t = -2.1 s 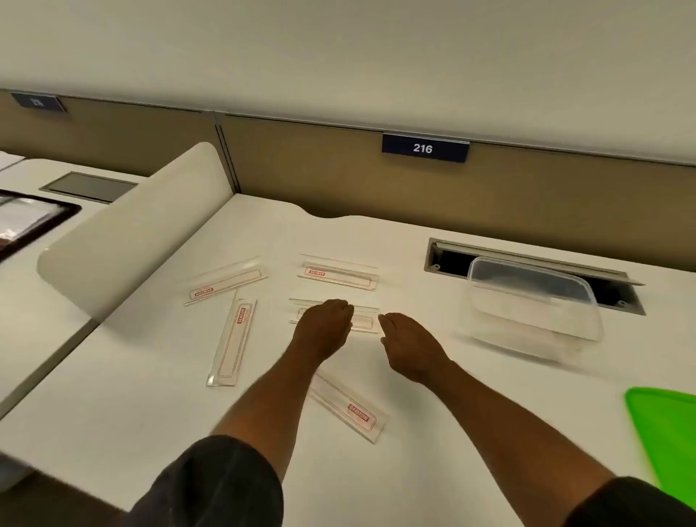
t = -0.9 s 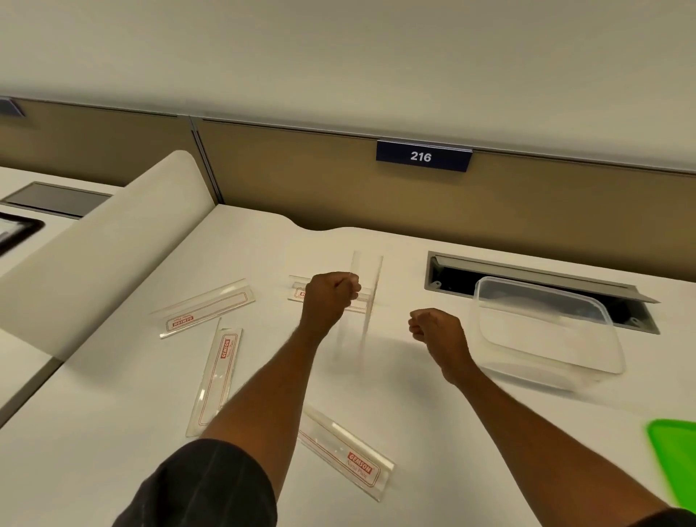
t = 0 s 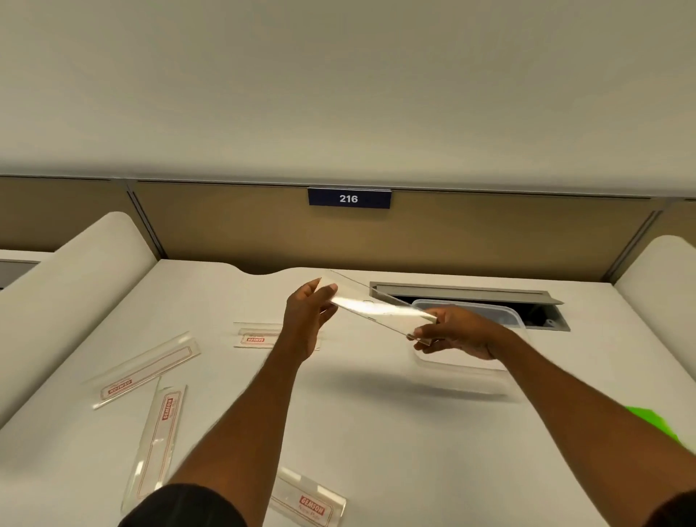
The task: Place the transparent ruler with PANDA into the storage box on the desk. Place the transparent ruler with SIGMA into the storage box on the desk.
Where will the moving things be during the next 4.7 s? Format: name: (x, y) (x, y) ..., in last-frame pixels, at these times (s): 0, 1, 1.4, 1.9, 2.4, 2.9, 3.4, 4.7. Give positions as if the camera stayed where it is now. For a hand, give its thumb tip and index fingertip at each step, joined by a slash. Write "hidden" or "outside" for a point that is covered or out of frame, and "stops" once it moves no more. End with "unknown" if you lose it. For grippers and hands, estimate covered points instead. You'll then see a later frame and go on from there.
transparent ruler labeled PANDA: (377, 308) (471, 324) (468, 329) (461, 340) stops
left hand: (334, 288)/(334, 285) (431, 322)/(431, 310) (426, 320)/(430, 315) (423, 331)/(425, 324) (428, 334)/(428, 324) (422, 301)/(419, 296) (318, 298)/(315, 298) (275, 324)/(282, 327)
right hand: (412, 335)/(408, 331) (500, 336)/(497, 323) (496, 339)/(493, 323) (492, 341)/(488, 335) (490, 343)/(485, 335) (441, 304)/(445, 306) (354, 295)/(361, 292) (313, 325)/(316, 328)

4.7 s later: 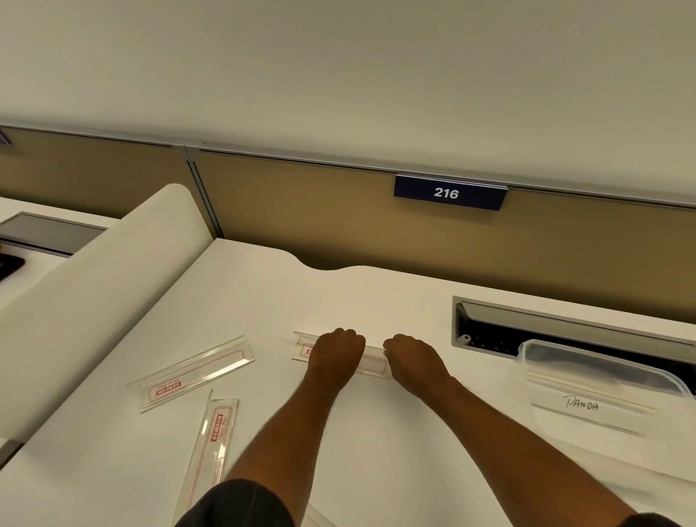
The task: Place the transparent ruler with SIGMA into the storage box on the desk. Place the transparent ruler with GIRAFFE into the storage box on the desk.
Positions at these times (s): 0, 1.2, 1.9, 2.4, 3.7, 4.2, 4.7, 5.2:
transparent ruler labeled SIGMA: (341, 356) (471, 287) (649, 362) (609, 391) (589, 406) stops
transparent ruler labeled GIRAFFE: (318, 518) (318, 518) (318, 518) (318, 518) (318, 518) (318, 518) (318, 518) (369, 509)
left hand: (344, 343)/(351, 346) (456, 280)/(466, 280) (601, 333)/(571, 322) (556, 367)/(546, 355) (570, 364)/(560, 342) (553, 385)/(525, 336) (412, 507)/(411, 461) outside
right hand: (390, 351)/(391, 355) (519, 328)/(483, 320) outside/(677, 368) (656, 412)/(642, 378) (607, 373)/(602, 360) (595, 385)/(588, 362) (470, 440)/(475, 413) (410, 460)/(424, 435)

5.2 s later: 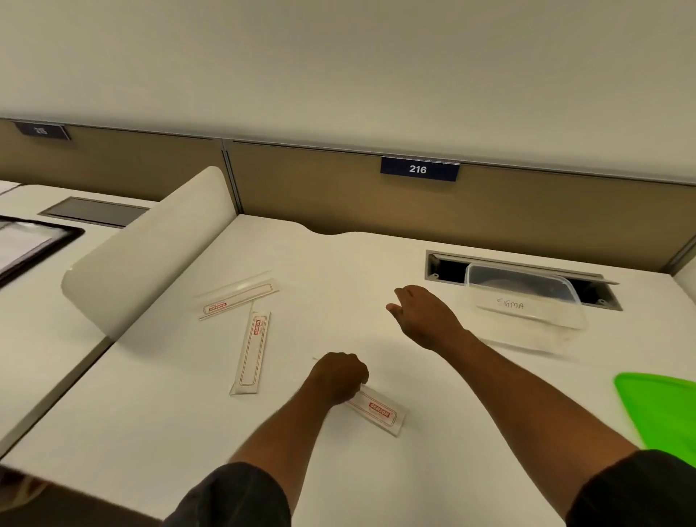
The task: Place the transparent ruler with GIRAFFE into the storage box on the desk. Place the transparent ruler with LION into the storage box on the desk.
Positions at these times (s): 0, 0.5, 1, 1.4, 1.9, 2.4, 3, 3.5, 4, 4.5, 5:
transparent ruler labeled GIRAFFE: (365, 400) (376, 302) (423, 257) (489, 246) (534, 260) (530, 300) (519, 318) stops
left hand: (354, 379)/(360, 378) (364, 303)/(368, 302) (416, 252)/(423, 254) (455, 208)/(456, 214) (498, 246)/(499, 235) (488, 296)/(480, 282) (482, 295)/(480, 296) (487, 310)/(482, 298) (478, 267)/(465, 254) (354, 275)/(346, 269) (244, 329)/(250, 329)
right hand: (391, 305)/(400, 300) (422, 295)/(423, 303) (447, 289)/(435, 287) (515, 278)/(498, 277) (560, 284)/(550, 276) (551, 310)/(543, 293) (539, 330)/(537, 317) (528, 326)/(529, 313) (494, 259)/(492, 255) (374, 264)/(374, 255) (295, 285)/(300, 277)

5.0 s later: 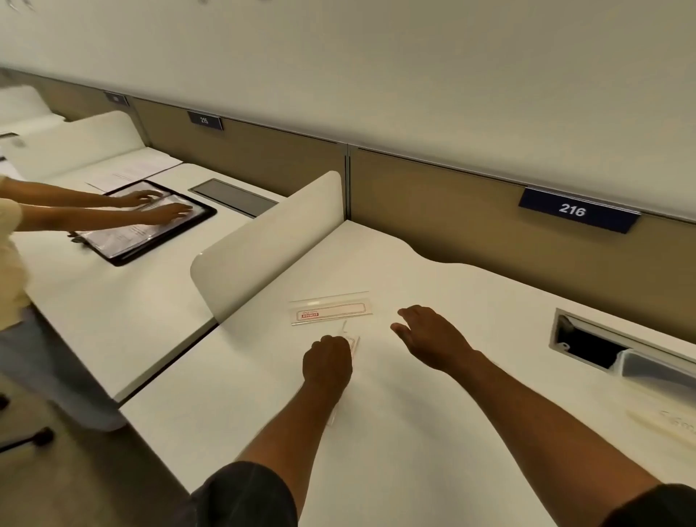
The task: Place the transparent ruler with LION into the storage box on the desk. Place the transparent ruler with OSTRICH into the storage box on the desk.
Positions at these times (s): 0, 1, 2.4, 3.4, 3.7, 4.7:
transparent ruler labeled LION: (338, 375) (401, 314) outside (675, 448) (671, 452) hidden
left hand: (333, 356)/(338, 357) (396, 309)/(401, 312) (673, 385)/(661, 380) (641, 404)/(639, 398) (633, 402)/(632, 398) (506, 312)/(503, 311)
right hand: (395, 325)/(401, 314) (443, 320)/(440, 333) outside outside outside (555, 329)/(560, 318)

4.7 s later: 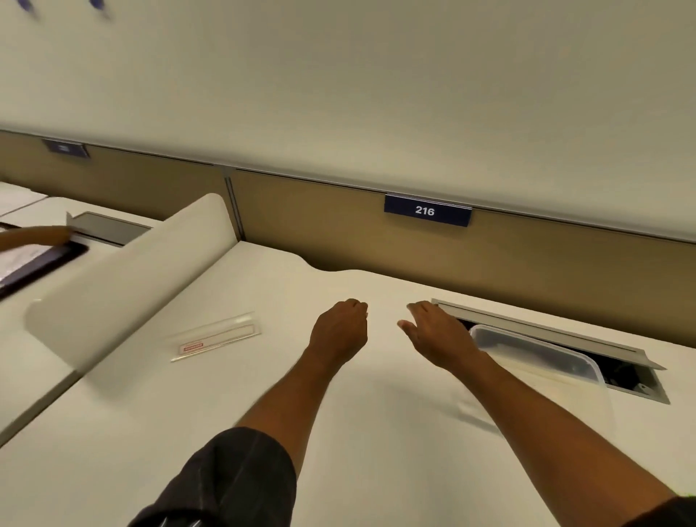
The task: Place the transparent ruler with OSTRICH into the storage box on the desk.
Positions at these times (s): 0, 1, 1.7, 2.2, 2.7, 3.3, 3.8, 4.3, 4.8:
transparent ruler labeled OSTRICH: (214, 337) (222, 340) (272, 324) (355, 295) (438, 295) (520, 362) (503, 384) (504, 381) (501, 378)
left hand: (360, 311)/(361, 310) (211, 323)/(215, 322) (238, 306)/(249, 304) (334, 286)/(337, 283) (425, 262)/(427, 267) (510, 354)/(498, 343) (487, 373)/(485, 357) (488, 361)/(488, 354) (491, 355)/(494, 345)
right hand: (401, 319)/(409, 308) (251, 323)/(262, 317) (302, 312)/(310, 307) (361, 321)/(354, 325) (480, 328)/(465, 321) (588, 388)/(575, 366) (568, 402)/(558, 378) (560, 391)/(554, 366) (556, 387)/(554, 364)

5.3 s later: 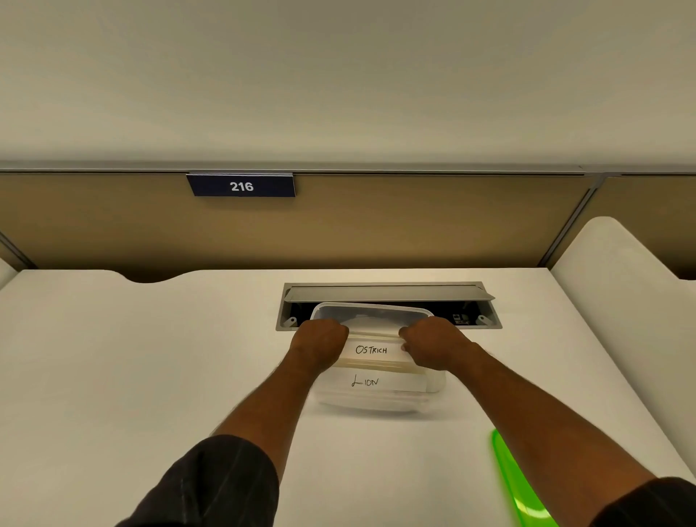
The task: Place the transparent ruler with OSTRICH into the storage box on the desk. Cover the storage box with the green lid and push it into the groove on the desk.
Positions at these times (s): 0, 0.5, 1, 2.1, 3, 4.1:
transparent ruler labeled OSTRICH: (373, 350) (372, 350) (352, 475) stops
clear plastic storage box: (376, 358) (376, 358) (375, 358) (360, 427) (358, 497) (350, 501)
green plastic lid: (524, 484) (524, 484) (524, 484) (524, 484) (524, 484) outside
left hand: (330, 337)/(336, 331) (333, 338)/(341, 326) (322, 315)/(316, 315) (279, 394)/(277, 409) (284, 436)/(269, 441) (532, 466)/(517, 450)
right hand: (402, 342)/(406, 335) (402, 338)/(407, 335) (425, 315)/(435, 316) (431, 381)/(431, 370) (423, 418)/(439, 409) (596, 485)/(607, 470)

